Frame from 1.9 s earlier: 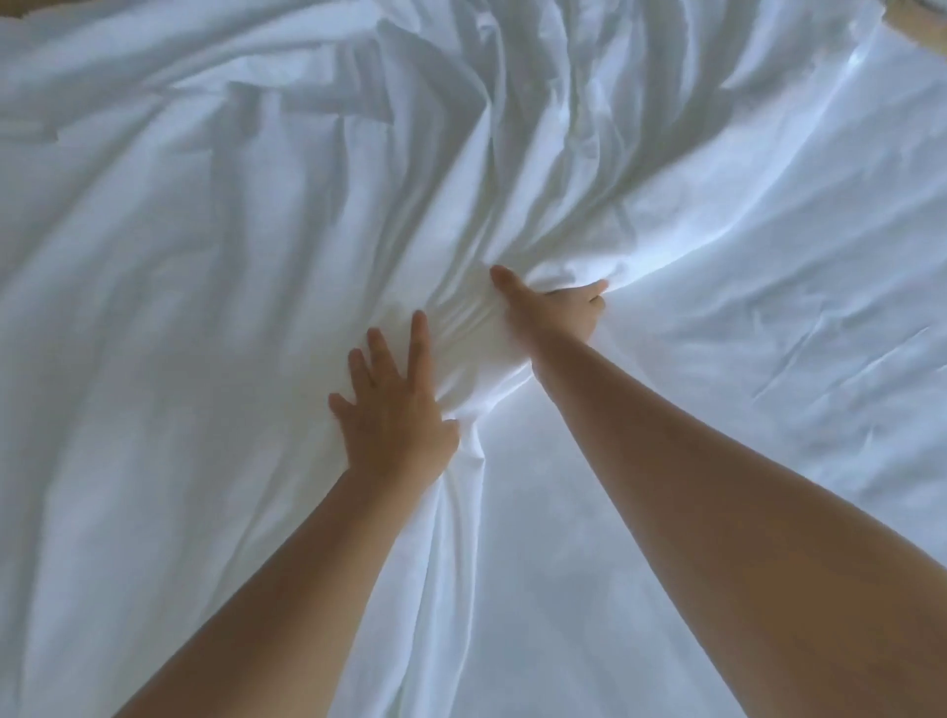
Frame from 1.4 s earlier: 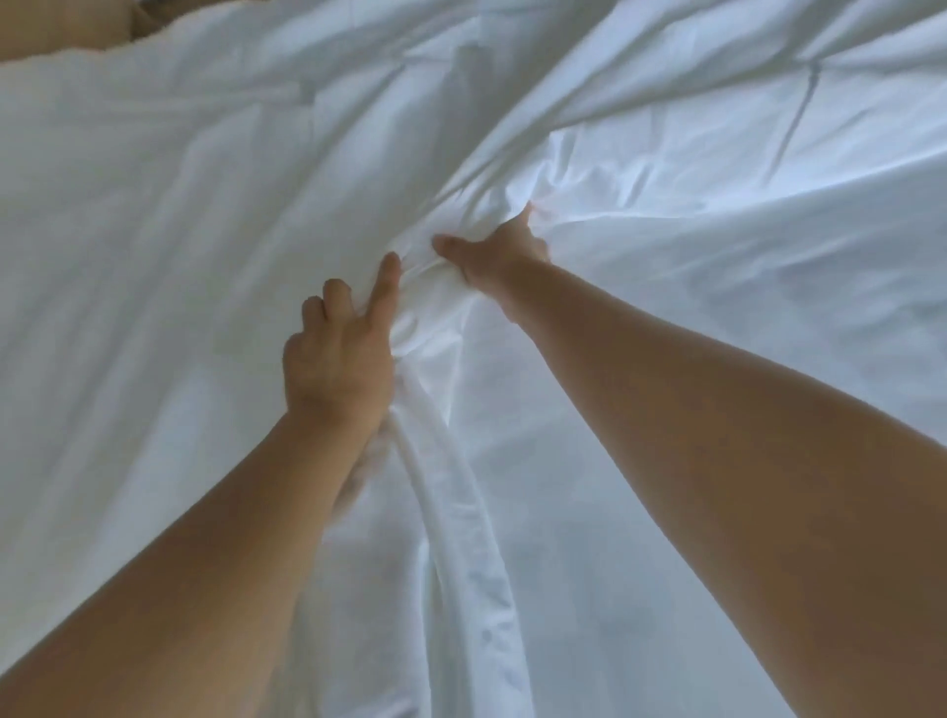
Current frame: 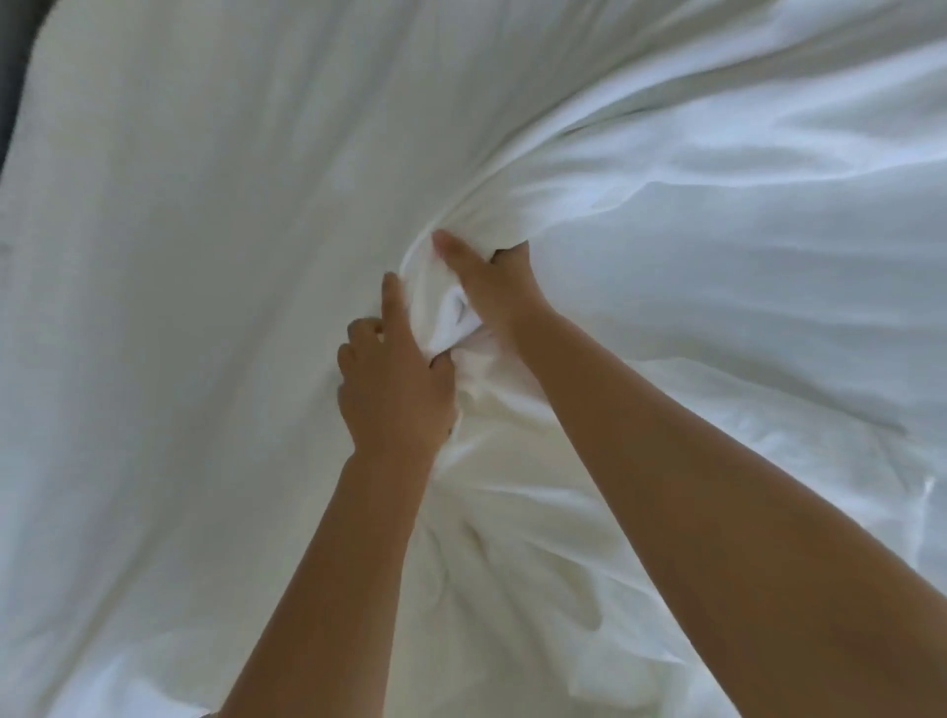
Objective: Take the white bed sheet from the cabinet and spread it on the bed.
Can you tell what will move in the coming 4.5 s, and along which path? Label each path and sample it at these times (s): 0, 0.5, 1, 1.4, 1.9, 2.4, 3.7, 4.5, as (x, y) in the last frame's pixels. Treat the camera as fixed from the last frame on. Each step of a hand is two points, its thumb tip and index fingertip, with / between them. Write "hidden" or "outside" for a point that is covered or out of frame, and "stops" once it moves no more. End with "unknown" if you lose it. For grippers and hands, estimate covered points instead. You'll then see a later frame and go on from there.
white bed sheet: (355, 281) (335, 381) (207, 426) (186, 446) (459, 130) outside outside (407, 28)
left hand: (449, 345)/(382, 269) (447, 538)/(401, 436) (218, 675)/(189, 589) (191, 648)/(121, 582) (671, 310)/(666, 184) (853, 119)/outside outside (516, 292)/(445, 212)
right hand: (431, 239)/(475, 232) (444, 568)/(506, 514) (284, 534)/(334, 503) (291, 518)/(319, 492) (749, 233)/(750, 262) outside outside (439, 168)/(488, 132)

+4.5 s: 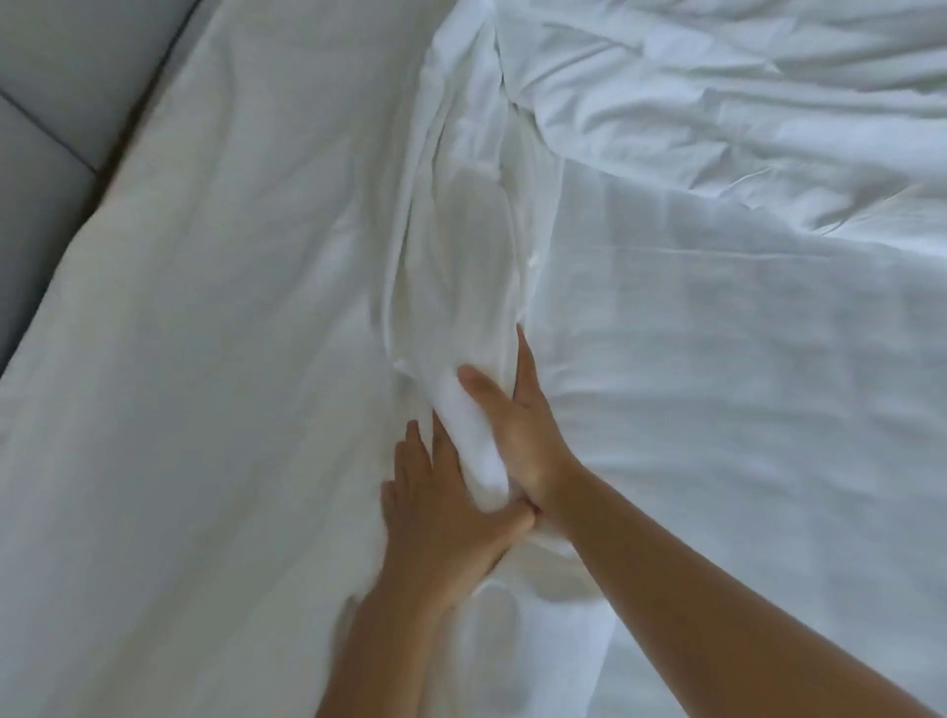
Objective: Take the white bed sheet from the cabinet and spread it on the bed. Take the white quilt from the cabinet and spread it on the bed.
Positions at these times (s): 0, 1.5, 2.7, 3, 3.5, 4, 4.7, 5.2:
white bed sheet: (414, 222) outside stops

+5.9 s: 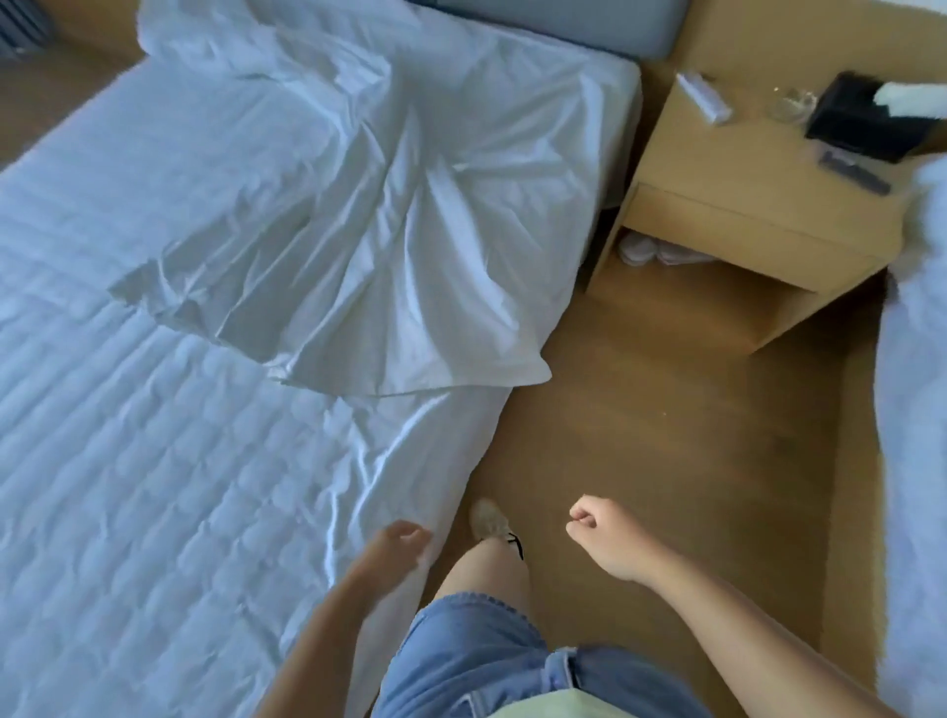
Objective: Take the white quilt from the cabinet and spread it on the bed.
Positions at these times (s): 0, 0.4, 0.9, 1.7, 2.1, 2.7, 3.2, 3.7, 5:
white bed sheet: (407, 207) (407, 207) (375, 231) (388, 230) (383, 219) (411, 222) (442, 202) (493, 156) (586, 109)
left hand: (423, 536)/(428, 540) (400, 354)/(381, 363) (322, 326)/(309, 325) (348, 289)/(303, 295) (425, 305)/(430, 311) (376, 299)/(376, 306) (414, 246)/(358, 269) (541, 157)/(507, 216) (634, 189)/(617, 202)
right hand: (572, 525)/(574, 527) (466, 330)/(478, 339) (394, 311)/(415, 312) (409, 283)/(440, 279) (410, 264)/(427, 275) (454, 274)/(470, 274) (473, 266)/(495, 253) (542, 200)/(551, 174) (631, 136)/(614, 134)

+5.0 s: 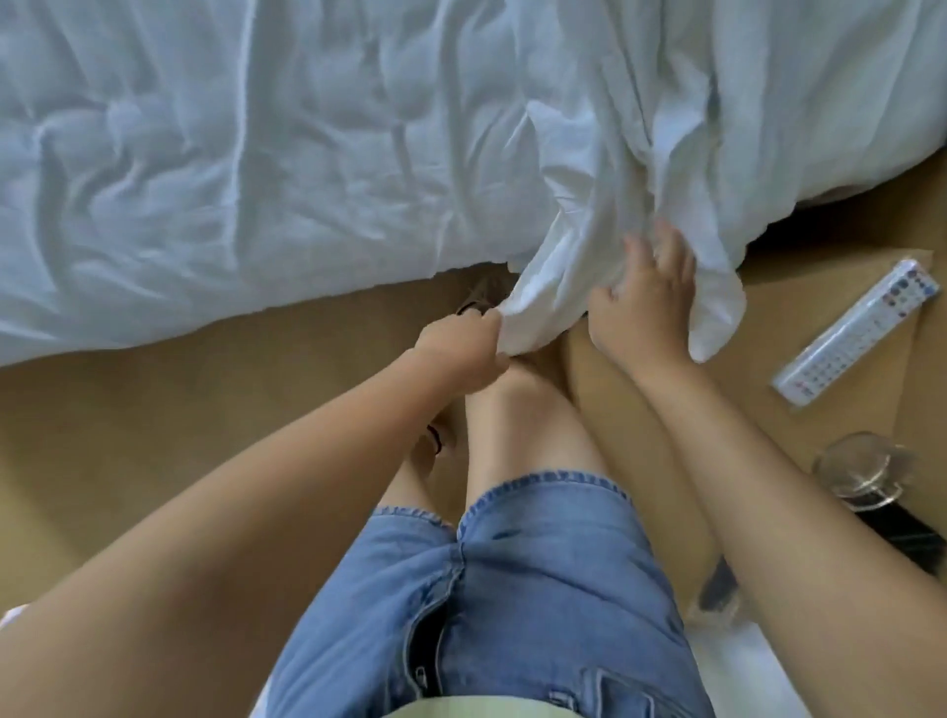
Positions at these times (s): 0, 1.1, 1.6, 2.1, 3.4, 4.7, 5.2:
left hand: (504, 350)/(490, 322) outside outside outside outside outside outside
right hand: (610, 289)/(625, 241) outside/(6, 682) outside outside outside outside outside

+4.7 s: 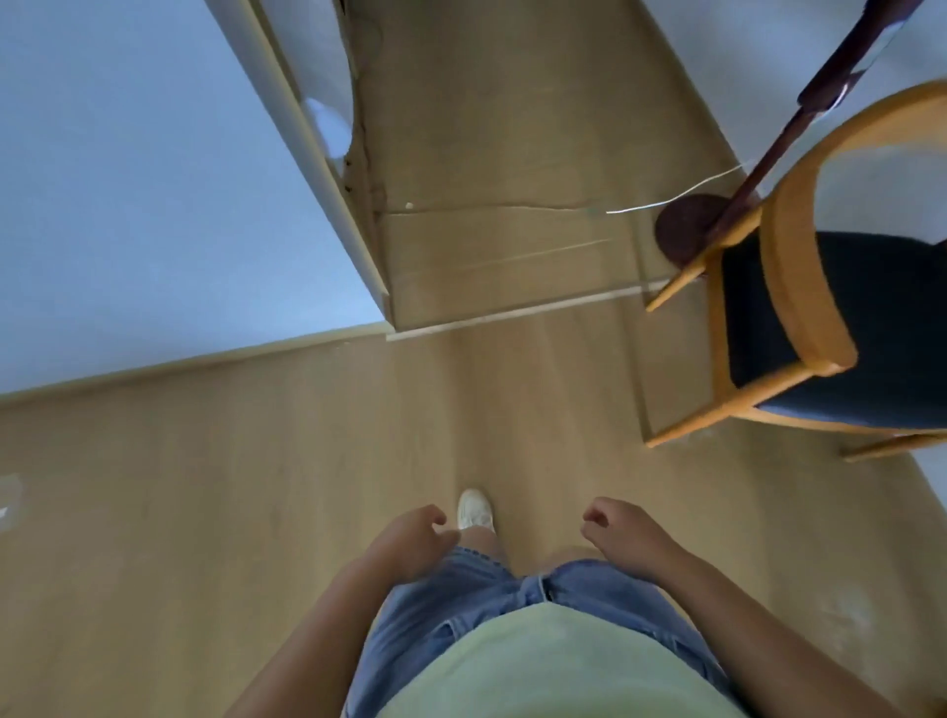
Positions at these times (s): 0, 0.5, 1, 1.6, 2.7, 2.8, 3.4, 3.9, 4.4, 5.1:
folded white quilt: (314, 81) (314, 81) (314, 81) (314, 81) (268, 85) (268, 86) (274, 50) outside outside outside
left hand: (455, 529)/(442, 517) (464, 178)/(456, 191) (315, 10)/(296, 27) (325, 77)/(348, 120) (332, 148)/(319, 147) (330, 148)/(320, 152) (337, 127)/(330, 113) outside (259, 12)/(271, 50) outside
right hand: (584, 526)/(585, 532) (558, 164)/(561, 166) outside/(355, 4) (341, 63)/(297, 73) (339, 119)/(289, 102) (332, 114)/(287, 100) (317, 80)/(272, 63) outside outside outside

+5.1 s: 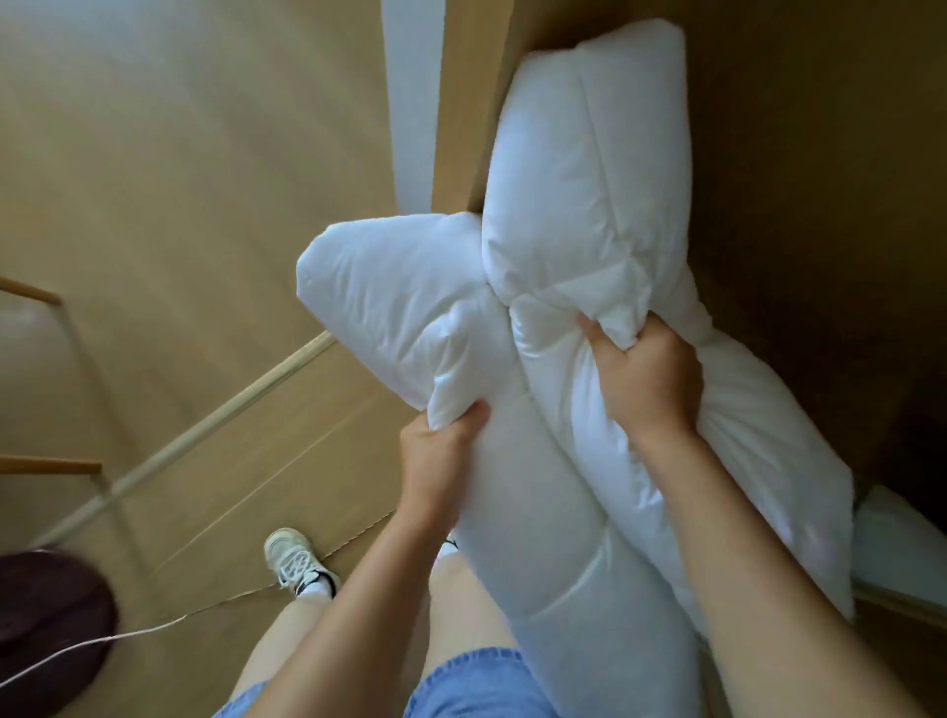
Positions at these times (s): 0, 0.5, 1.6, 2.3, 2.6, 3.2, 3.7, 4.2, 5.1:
folded white quilt: (577, 400) (247, 471) outside outside outside outside outside outside outside
left hand: (491, 408)/(489, 404) (52, 520)/(24, 491) outside outside outside outside outside outside outside
right hand: (584, 312)/(613, 331) (201, 419)/(250, 475) outside outside outside outside outside outside outside

